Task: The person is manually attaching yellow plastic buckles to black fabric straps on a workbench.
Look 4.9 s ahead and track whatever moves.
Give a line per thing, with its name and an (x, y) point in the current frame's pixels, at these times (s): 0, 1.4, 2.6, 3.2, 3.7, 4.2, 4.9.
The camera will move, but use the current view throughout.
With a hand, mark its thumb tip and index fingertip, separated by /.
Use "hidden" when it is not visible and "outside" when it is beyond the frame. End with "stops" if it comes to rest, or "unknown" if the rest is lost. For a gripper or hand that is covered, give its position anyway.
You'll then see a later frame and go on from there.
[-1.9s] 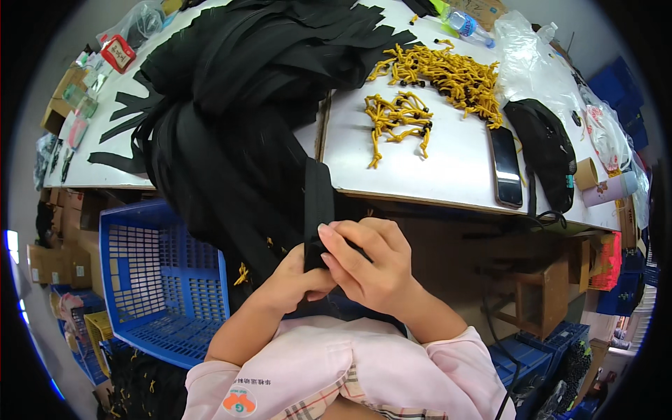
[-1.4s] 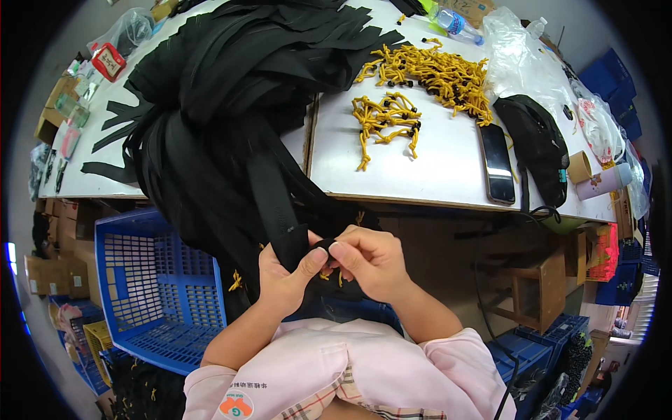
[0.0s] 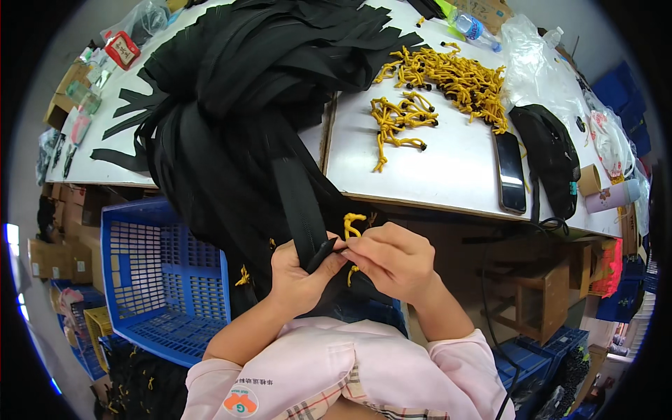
yellow cord zipper pull: (352, 224) (336, 238) (343, 287) (343, 287) hidden hidden hidden
yellow cord zipper pull: (410, 143) (410, 143) (410, 143) (407, 147) (341, 216) (339, 234) (332, 236)
black zipper strap: (334, 252) (347, 256) (342, 296) (342, 296) hidden hidden hidden
black zipper strap: (318, 254) (302, 262) (344, 260) (350, 249) (340, 249) (335, 254) (345, 256)
black zipper strap: (299, 205) (268, 212) (290, 220) (287, 211) (279, 221) (275, 216) (275, 222)
left hand: (342, 253)/(340, 245) (338, 263)/(340, 245) (343, 264)/(344, 254) (344, 245)/(347, 238) (341, 253)/(340, 241) (328, 248)/(333, 231) (336, 263)/(339, 246)
right hand: (353, 252)/(355, 242) (346, 264)/(349, 265) (355, 259)/(352, 261) (422, 172)/(419, 159) (353, 247)/(353, 238) (353, 257)/(353, 254) (347, 261)/(345, 265)

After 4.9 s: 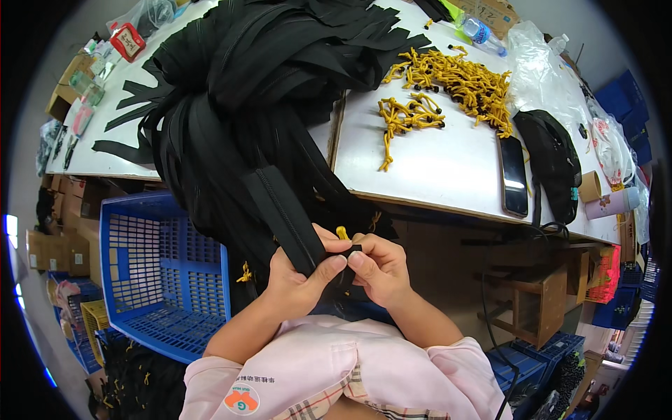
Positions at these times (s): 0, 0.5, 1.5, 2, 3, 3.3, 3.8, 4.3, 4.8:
yellow cord zipper pull: (341, 233) (342, 265) (351, 273) hidden hidden hidden hidden hidden hidden
yellow cord zipper pull: hidden hidden hidden (416, 163) (355, 222) (343, 235) (338, 232) (334, 229) (358, 234)
black zipper strap: (352, 253) (320, 272) (348, 288) hidden hidden hidden hidden hidden hidden
black zipper strap: (284, 217) (305, 216) (335, 252) (345, 254) (344, 256) (344, 252) (345, 256) (349, 252) (350, 255)
left hand: (344, 260)/(346, 243) (314, 234)/(312, 235) (337, 253)/(339, 246) (345, 251)/(349, 240) (345, 255)/(346, 248) (339, 255)/(336, 237) (338, 257)/(343, 239) (341, 262)/(344, 242) (343, 269)/(335, 241)
right hand: (353, 258)/(351, 263) (330, 310)/(325, 293) (360, 219)/(359, 213) (428, 174)/(436, 150) (357, 255)/(366, 243) (350, 262)/(358, 248) (356, 259)/(361, 260) (350, 261)/(356, 264) (350, 263)/(360, 257)

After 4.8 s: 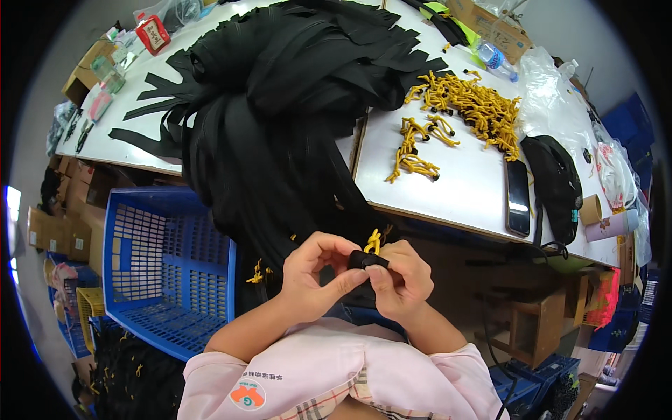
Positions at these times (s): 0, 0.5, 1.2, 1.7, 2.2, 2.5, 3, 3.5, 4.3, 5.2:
yellow cord zipper pull: (373, 243) (364, 249) (351, 278) (337, 264) stops
black zipper strap: (368, 260) (356, 267) (365, 307) (324, 285) hidden hidden hidden hidden hidden hidden
bunch of black zipper straps: (331, 71) (331, 71) (331, 71) (327, 73) (335, 96) (324, 72) (338, 75) (343, 8) outside outside
left hand: (361, 272)/(355, 246) (355, 273)/(360, 262) (338, 298)/(334, 295) (302, 102)/(278, 54) (303, 116)/(302, 82) (303, 94)/(301, 71) (327, 115)/(306, 49) outside unknown
right hand: (368, 267)/(378, 261) (367, 269)/(373, 259) (349, 315)/(349, 305) (330, 155)/(318, 137) (330, 126)/(317, 119) (333, 138)/(322, 124) (360, 85)/(344, 73) outside unknown

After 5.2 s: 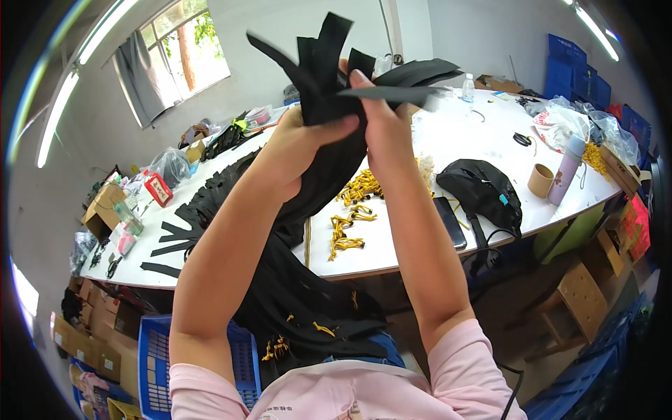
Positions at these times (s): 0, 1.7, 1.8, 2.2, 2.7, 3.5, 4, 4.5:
bunch of black zipper straps: (336, 105) (390, 203) (380, 221) (263, 314) (243, 304) (290, 276) (263, 287) (238, 292)
left hand: (353, 120)/(353, 111) (419, 327)/(415, 270) (416, 338)/(414, 296) (284, 353)/(301, 338) (266, 347)/(272, 336) (325, 302)/(339, 302) (289, 308)/(287, 298) (258, 315)/(256, 308)
right hand: (355, 75)/(341, 78) (373, 227)/(395, 160) (364, 241)/(390, 167) (315, 263)/(317, 244) (326, 194)/(320, 192) (309, 337)/(286, 330) (308, 308)/(285, 284) (342, 205)/(352, 194)

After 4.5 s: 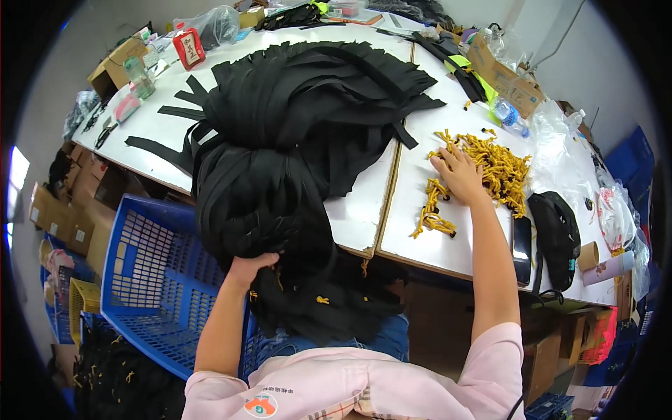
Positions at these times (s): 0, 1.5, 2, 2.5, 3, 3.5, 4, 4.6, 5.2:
yellow cord zipper pull: hidden (440, 229) (442, 231) (392, 278) hidden hidden hidden (381, 277) (390, 293)
bunch of black zipper straps: (262, 226) (377, 351) (337, 251) (337, 275) (349, 279) (320, 261) (319, 281) (321, 295) (317, 293)
black zipper strap: hidden (380, 308) (379, 295) (379, 297) (391, 297) (378, 302) (381, 300) (384, 303) (383, 309)
left hand: (279, 260)/(277, 249) (376, 318)/(381, 304) (371, 295)/(370, 286) (381, 297)/(379, 294) (379, 299)/(377, 290) (375, 300)/(375, 287) (382, 306)/(377, 293) (379, 310)/(378, 296) (370, 304)/(367, 299)
right hand: (434, 162)/(444, 152) (382, 300)/(380, 307) (447, 246)/(453, 239) (390, 291)/(399, 284) (390, 301)/(395, 294) (390, 301)/(389, 302) (379, 310)/(379, 310) (381, 308)/(378, 312) (382, 309)/(387, 301)

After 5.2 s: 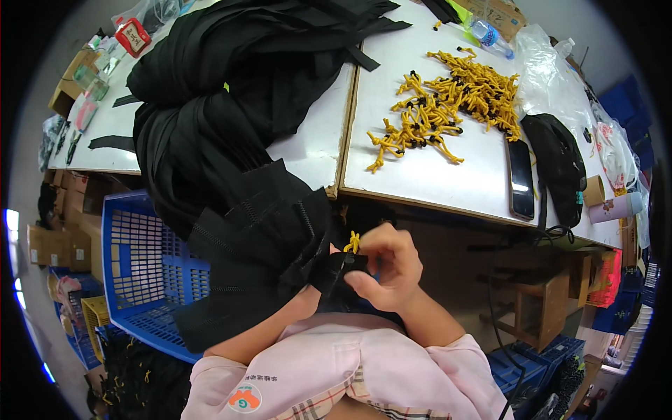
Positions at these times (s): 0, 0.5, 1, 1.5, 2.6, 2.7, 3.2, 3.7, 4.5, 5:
yellow cord zipper pull: hidden (392, 145) (392, 145) (392, 145) (340, 215) (347, 224) (340, 225) (343, 226) hidden hidden
bunch of black zipper straps: (268, 252) (294, 247) (284, 213) (337, 296) (262, 240) (261, 218) (264, 233) (281, 260) (267, 237) (285, 210)
black zipper strap: hidden hidden (343, 254) (356, 253) (345, 244) (346, 249) (347, 249) (350, 250) (333, 274) (343, 299)
left hand: (333, 258)/(331, 251) (334, 259)/(328, 241) (334, 262)/(330, 247) (358, 261)/(355, 251) (343, 247)/(337, 228) (335, 244)/(334, 227) (341, 255)/(343, 238) (348, 263)/(345, 244) (325, 233)/(327, 234) (344, 264)/(336, 240)
right hand: (353, 262)/(357, 251) (356, 255)/(366, 247) (352, 251)/(353, 259) (360, 242)/(358, 245) (350, 250)/(351, 241) (351, 252)/(355, 247) (346, 258)/(349, 256) (351, 259)/(349, 256) (329, 321)/(337, 304) (351, 262)/(355, 254)

